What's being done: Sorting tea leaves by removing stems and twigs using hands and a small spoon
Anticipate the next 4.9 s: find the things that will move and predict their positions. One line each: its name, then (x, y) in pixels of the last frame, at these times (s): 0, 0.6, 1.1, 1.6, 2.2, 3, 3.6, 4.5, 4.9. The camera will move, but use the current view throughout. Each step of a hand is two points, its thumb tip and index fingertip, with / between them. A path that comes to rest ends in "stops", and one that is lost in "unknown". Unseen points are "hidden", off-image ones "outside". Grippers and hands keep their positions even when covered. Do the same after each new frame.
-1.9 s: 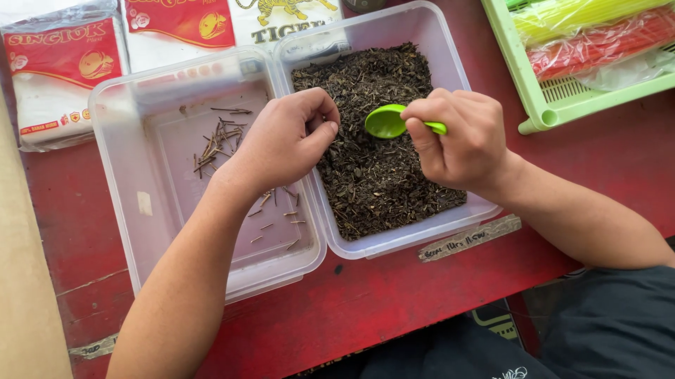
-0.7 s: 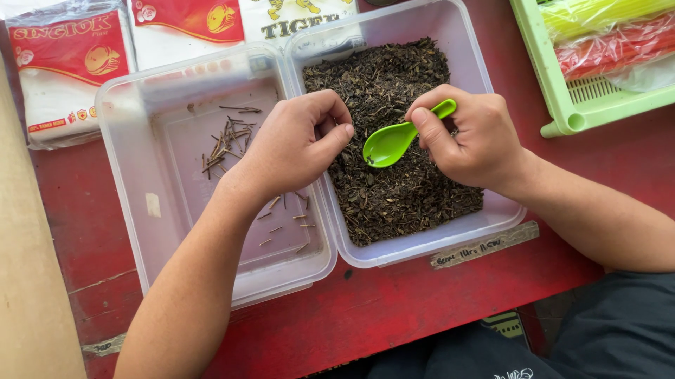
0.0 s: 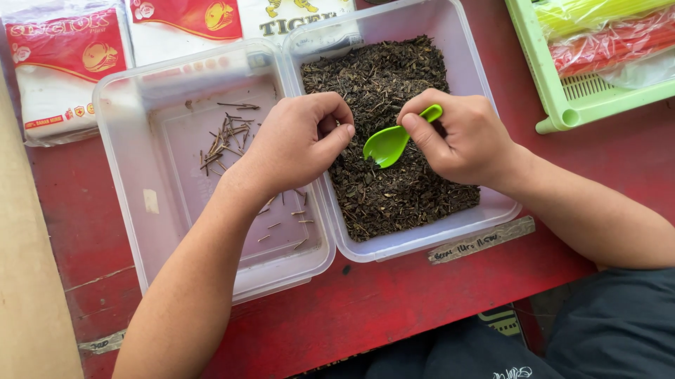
green plastic spoon: (401, 136) (430, 104) (401, 134) (403, 145) (402, 145) (402, 137) (401, 141) (401, 145) (396, 146)
left hand: (351, 126)/(349, 129) (345, 132)/(346, 136) (349, 131)/(348, 131) (354, 145)/(353, 142) (354, 158)/(353, 146) (356, 161)/(352, 156) (358, 182)/(361, 175) (352, 180)/(355, 177) (350, 175)/(351, 175)
right hand: (412, 112)/(399, 119) (446, 109)/(443, 99) (405, 138)/(402, 131) (407, 128)/(401, 133) (410, 116)/(401, 123) (411, 108)/(401, 116) (407, 113)/(400, 120) (405, 125)/(399, 131) (399, 122)/(393, 128)

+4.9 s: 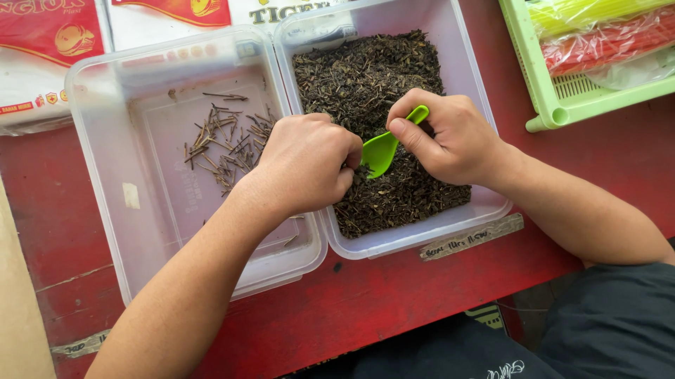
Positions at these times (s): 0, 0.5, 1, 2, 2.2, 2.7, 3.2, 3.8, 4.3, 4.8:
green plastic spoon: (391, 141) (393, 138) (392, 136) (404, 112) (406, 111) (410, 102) (408, 98) (413, 104) (401, 96) (397, 172)
left hand: (344, 170)/(345, 170) (351, 164)/(352, 153) (343, 171)/(345, 166) (359, 147)/(341, 151) (361, 142)/(345, 149) (351, 138)/(345, 140) (349, 112)/(341, 124) (273, 147)/(245, 170) (312, 151)/(314, 143) (309, 153)/(311, 149)
right hand: (395, 116)/(389, 122) (400, 108)/(393, 122) (398, 111)/(394, 123) (418, 82)/(413, 96) (421, 82)/(415, 95) (428, 77)/(421, 86) (417, 113)/(410, 99) (429, 113)/(418, 99) (415, 96)/(410, 86) (406, 134)/(405, 159)

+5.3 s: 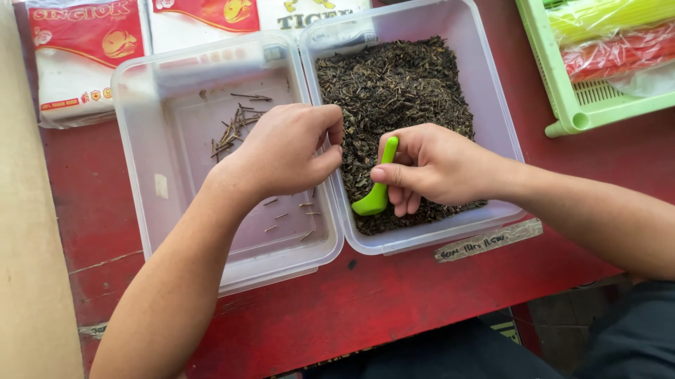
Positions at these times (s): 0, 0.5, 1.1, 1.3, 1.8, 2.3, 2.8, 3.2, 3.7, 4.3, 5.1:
green plastic spoon: (381, 184) (389, 152) (447, 106) (448, 83) (441, 83) (448, 102) (458, 92) (450, 99) (447, 108) (443, 104) (437, 104)
left hand: (337, 149)/(330, 146) (336, 147)/(329, 144) (330, 148)/(328, 148) (332, 147)/(328, 147) (344, 144)/(330, 139) (357, 146)/(343, 145) (374, 128)/(355, 131) (374, 130)/(358, 133) (375, 133)/(363, 134) (387, 132)/(392, 115) (390, 129)/(389, 133)
right hand: (374, 172)/(374, 184) (389, 147)/(388, 155) (456, 104)/(455, 99) (456, 92)/(456, 84) (456, 96)/(443, 94) (466, 112)/(451, 106) (478, 103)/(466, 98) (461, 106)/(455, 107) (464, 109)/(456, 111) (460, 98)/(453, 99) (451, 104)/(446, 104)

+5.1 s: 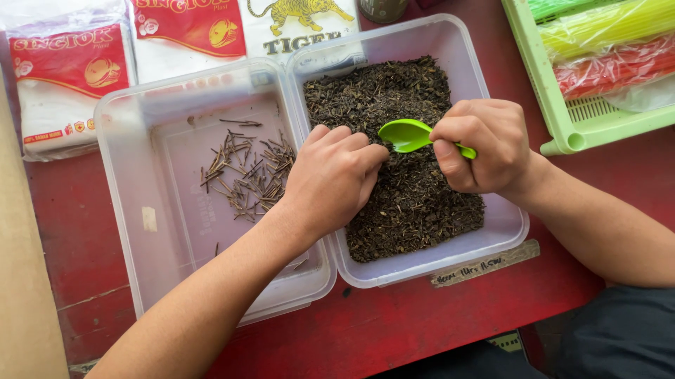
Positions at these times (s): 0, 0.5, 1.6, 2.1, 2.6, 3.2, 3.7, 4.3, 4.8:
green plastic spoon: (424, 137) (423, 135) (431, 98) (438, 107) (441, 132) (454, 148) (441, 145) stops
thin tea twig: hidden hidden hidden hidden hidden hidden hidden (400, 169) (387, 159)
left hand: (379, 159)/(378, 162) (377, 155)/(380, 155) (285, 165)/(275, 162) (250, 185)/(239, 186) (250, 187)/(243, 180) (378, 180)/(376, 177) (384, 186)/(379, 179) (381, 178)/(383, 175) (377, 157)/(378, 153)
right hand: (438, 138)/(433, 137) (439, 137)/(433, 134) (448, 130)/(433, 105) (450, 109)/(447, 99) (458, 128)/(451, 121) (469, 126)/(462, 132) (454, 124)/(449, 131) (460, 124)/(450, 132) (461, 132)/(454, 130)

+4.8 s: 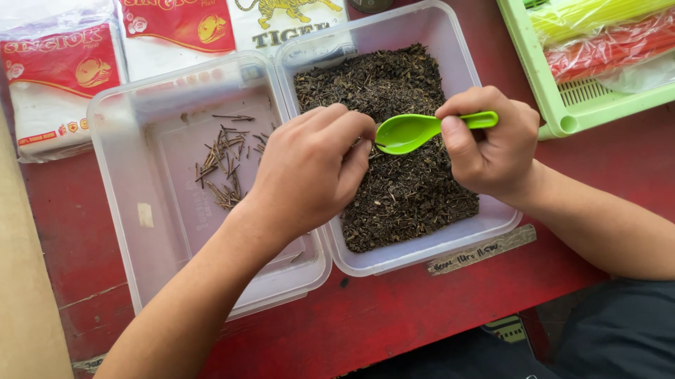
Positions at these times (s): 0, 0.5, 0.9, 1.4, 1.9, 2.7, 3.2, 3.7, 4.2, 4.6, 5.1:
green plastic spoon: (431, 127) (426, 143) (424, 140) (429, 135) (427, 140) (429, 140) (427, 140) (408, 152) (416, 143) stops
left hand: (367, 142)/(368, 139) (316, 159)/(295, 174) (264, 167)/(267, 169) (292, 174)/(281, 169) (364, 165)/(362, 156) (371, 140)/(365, 138) (373, 135)/(358, 140) (354, 139)/(345, 137) (356, 143)/(351, 151) (359, 150)/(354, 156) (348, 152)/(343, 153)
right hand: (451, 115)/(443, 114) (442, 149)/(435, 138) (440, 141)/(434, 133) (443, 137)/(439, 128) (436, 138)/(433, 133) (439, 138)/(432, 134) (437, 136)/(430, 135) (421, 156)/(412, 154) (427, 145)/(418, 142) stops

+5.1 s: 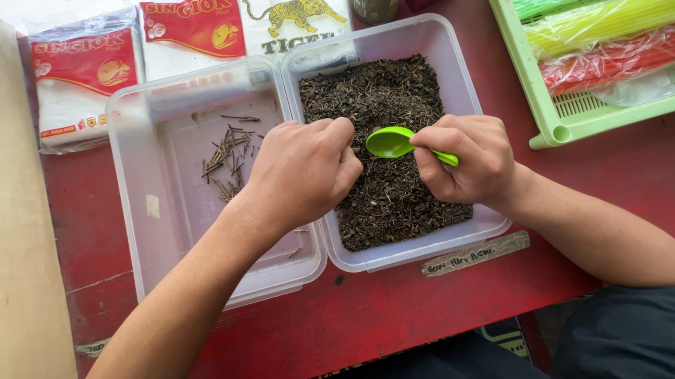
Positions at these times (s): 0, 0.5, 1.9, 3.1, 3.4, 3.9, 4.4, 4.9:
green plastic spoon: (409, 144) (411, 145) (409, 147) (425, 149) (425, 148) (420, 123) (438, 75) (415, 93)
left hand: (344, 150)/(340, 152) (298, 147)/(298, 149) (346, 166)/(347, 164) (352, 154)/(346, 155) (315, 152)/(302, 161) (265, 174)/(260, 173) (332, 145)/(323, 146) (340, 150)/(328, 151)
right hand: (417, 146)/(414, 142) (416, 146)/(414, 143) (417, 140)/(413, 141) (439, 153)/(433, 144) (441, 152)/(433, 144) (446, 122)/(430, 117) (472, 83)/(456, 73) (432, 102)/(423, 91)

